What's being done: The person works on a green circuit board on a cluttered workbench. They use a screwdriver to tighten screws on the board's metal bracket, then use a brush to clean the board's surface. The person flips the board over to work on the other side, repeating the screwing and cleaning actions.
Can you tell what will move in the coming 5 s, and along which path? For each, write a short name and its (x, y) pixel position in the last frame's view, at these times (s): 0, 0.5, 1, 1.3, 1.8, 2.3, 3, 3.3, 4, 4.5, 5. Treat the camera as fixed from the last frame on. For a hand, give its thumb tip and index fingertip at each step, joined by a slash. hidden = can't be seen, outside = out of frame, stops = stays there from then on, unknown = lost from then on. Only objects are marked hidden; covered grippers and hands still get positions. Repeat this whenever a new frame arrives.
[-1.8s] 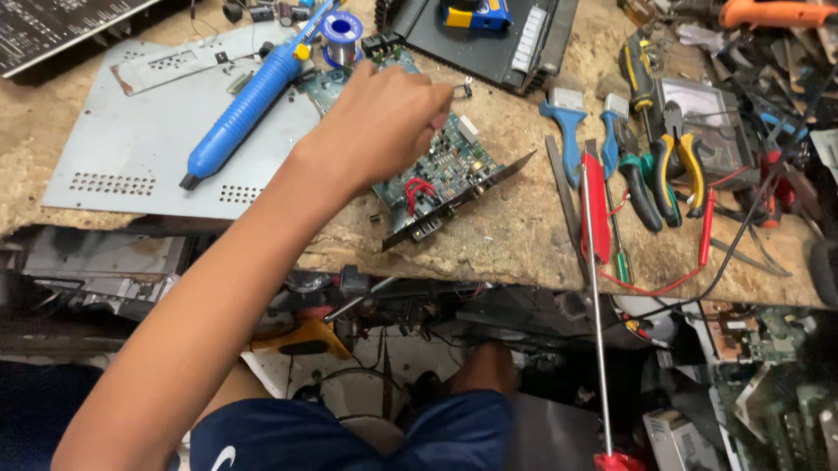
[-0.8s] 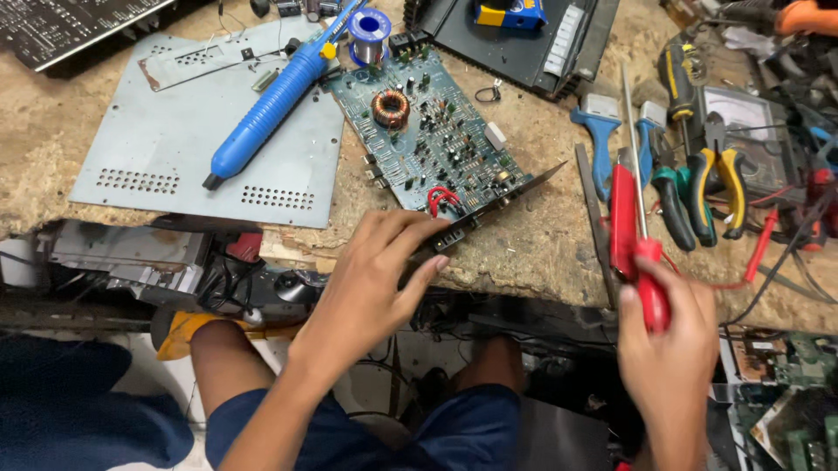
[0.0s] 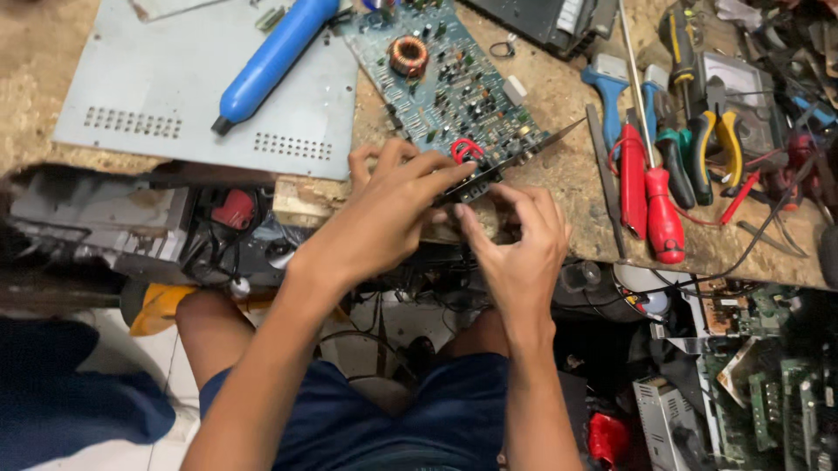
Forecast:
green circuit board with metal bracket: (445, 89) (448, 92) (462, 111) (463, 99) (461, 104) (454, 104) (467, 101) (464, 100) (462, 97) (463, 95) (520, 64)
left hand: (439, 213)/(473, 165) (425, 205)/(464, 174) (466, 212)/(491, 191) (470, 167)/(480, 182) (473, 171)/(486, 183) (468, 211)/(487, 189) (456, 213)/(486, 192) (461, 213)/(490, 194) (502, 200)/(477, 179) (482, 196)/(478, 180) (452, 180)/(476, 175)
right hand: (459, 208)/(488, 189) (460, 199)/(486, 193) (479, 208)/(504, 199) (480, 207)/(509, 196) (489, 208)/(512, 197) (485, 206)/(510, 191) (487, 204)/(512, 193) (491, 205)/(512, 194) (560, 228)/(571, 200) (521, 170)/(526, 147) (533, 180)/(539, 166)

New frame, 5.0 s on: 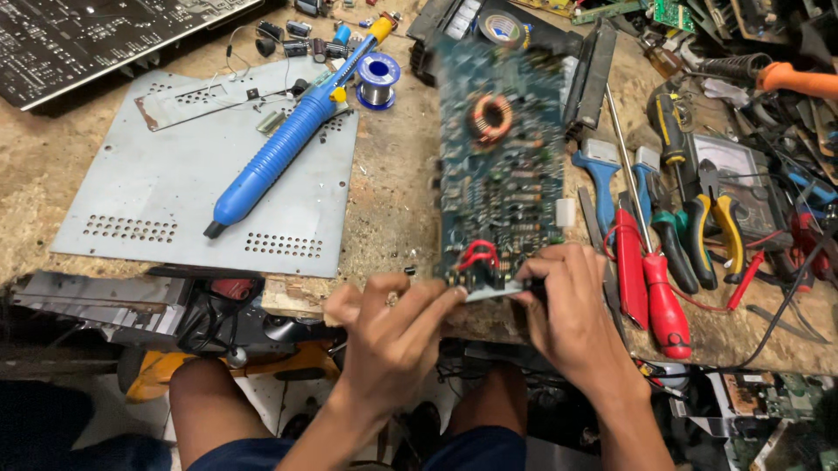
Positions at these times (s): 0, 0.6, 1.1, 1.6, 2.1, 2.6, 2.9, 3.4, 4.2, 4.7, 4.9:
green circuit board with metal bracket: (504, 167) (529, 147) (534, 137) (518, 139) (488, 162) (491, 167) (494, 168) (498, 171) (515, 176) (518, 182) (523, 181)
left hand: (432, 298)/(458, 290) (439, 266)/(444, 275) (413, 269)/(438, 275) (412, 264)/(439, 270) (438, 249)/(451, 235) (447, 247)/(462, 237) (442, 248)/(461, 241) (445, 236)/(442, 228) (448, 271)/(466, 264) (444, 273)/(456, 274) (446, 272)/(449, 279)
right hand: (520, 288)/(526, 273) (504, 277)/(519, 258) (464, 260)/(466, 224) (470, 254)/(471, 219) (508, 255)/(504, 239) (518, 251)/(515, 232) (539, 261)/(552, 237) (564, 284)/(578, 258) (565, 279)/(560, 274) (566, 286)/(552, 292) (560, 283)/(554, 293)

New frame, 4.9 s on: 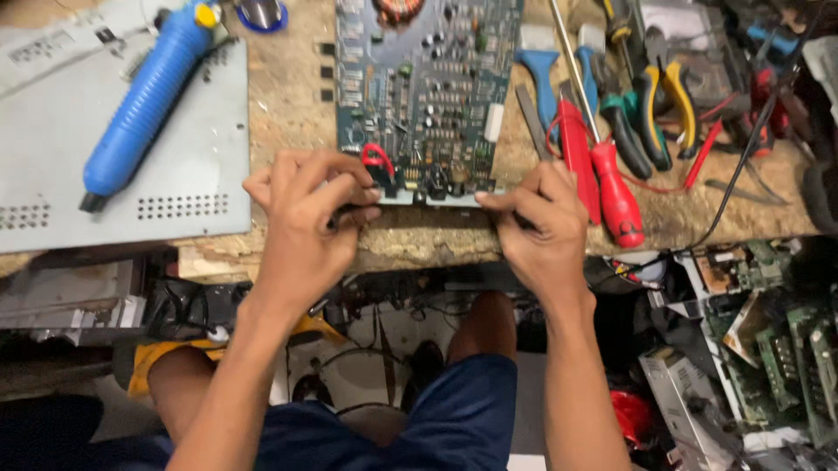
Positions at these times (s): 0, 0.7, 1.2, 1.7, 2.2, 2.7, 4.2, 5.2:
green circuit board with metal bracket: (426, 72) (433, 41) (440, 35) (437, 33) (441, 32) (439, 31) (424, 50) (417, 23)
wide blue-handled brush: (537, 62) (537, 62) (537, 62) (537, 62) (537, 62) (537, 62) outside (521, 176)
left hand: (363, 199)/(362, 204) (392, 200)/(368, 210) (395, 196)/(372, 207) (394, 195)/(370, 208) (388, 193)/(366, 208) (389, 197)/(364, 205) (402, 185)/(372, 194) (383, 212)/(355, 221)
right hand: (493, 188)/(485, 200) (479, 194)/(482, 207) (478, 196)/(484, 206) (458, 172)/(472, 186) (457, 172)/(467, 186) (457, 172)/(467, 189) outside/(605, 7) (565, 194)/(563, 188)

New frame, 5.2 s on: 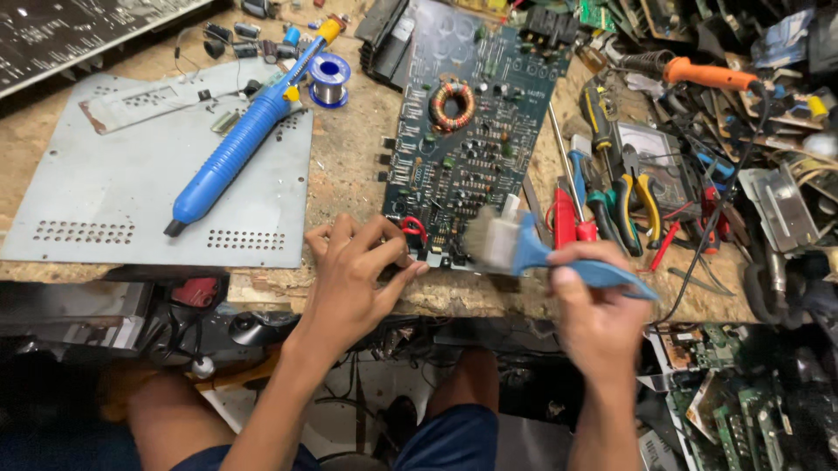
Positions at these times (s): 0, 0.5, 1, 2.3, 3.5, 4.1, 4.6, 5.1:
wide blue-handled brush: (537, 253) (583, 206) (627, 176) (599, 165) (562, 230) (626, 179) (545, 242) (535, 264)
right hand: (569, 270)/(568, 265) (584, 237)/(578, 230) (627, 198)/(619, 191) (608, 202)/(600, 193) (573, 266)/(564, 261) (637, 196)/(637, 195) (574, 269)/(560, 264) (568, 307)/(557, 297)

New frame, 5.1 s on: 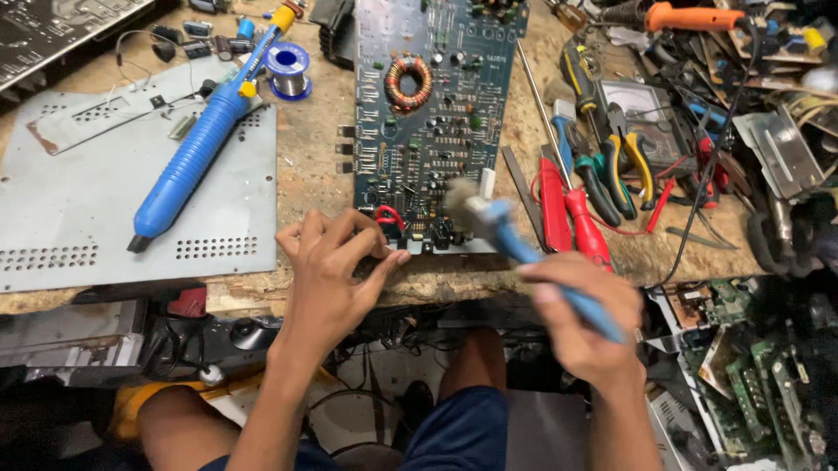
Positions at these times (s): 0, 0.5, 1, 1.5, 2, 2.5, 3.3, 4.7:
green circuit board with metal bracket: (432, 120) (429, 121) (437, 119) (432, 119) (421, 149) (418, 149) (512, 96) (452, 169)
wide blue-handled brush: (511, 239) (572, 253) (571, 204) (534, 184) stops
left hand: (408, 253)/(380, 262) (410, 252)/(383, 263) (415, 255)/(386, 265) (414, 250)/(385, 258) (413, 227)/(385, 230) (358, 288)/(339, 278) (474, 253)/(422, 187) (499, 256)/(473, 166)
right hand: (547, 281)/(535, 272) (578, 286)/(564, 275) (582, 234)/(572, 224) (493, 261)/(493, 249) (477, 234)/(484, 225) (461, 230)/(475, 219) (577, 255)/(569, 212) (519, 276)/(524, 258)

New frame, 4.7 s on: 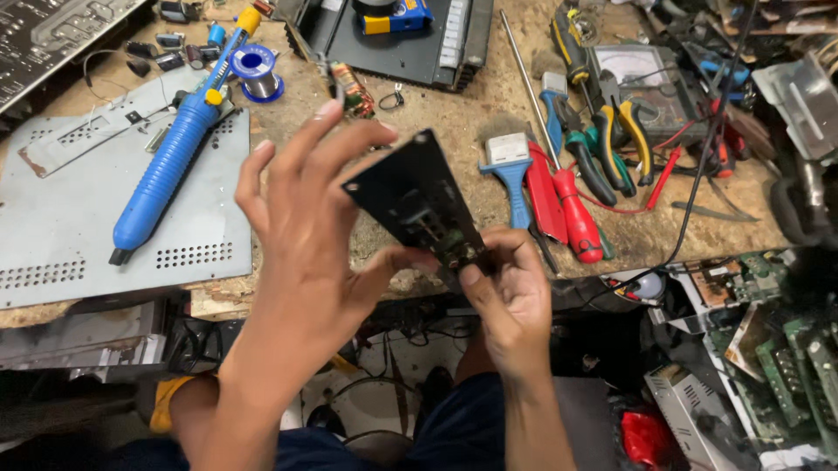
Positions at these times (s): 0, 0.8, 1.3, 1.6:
green circuit board with metal bracket: (386, 164) (390, 157) (446, 143) (369, 175)
left hand: (440, 251)/(389, 161) (444, 239)/(390, 181) (478, 245)/(467, 156) (427, 260)/(337, 164)
right hand: (471, 269)/(481, 249) (467, 250)/(477, 245) (484, 261)/(495, 251) (447, 265)/(477, 230)

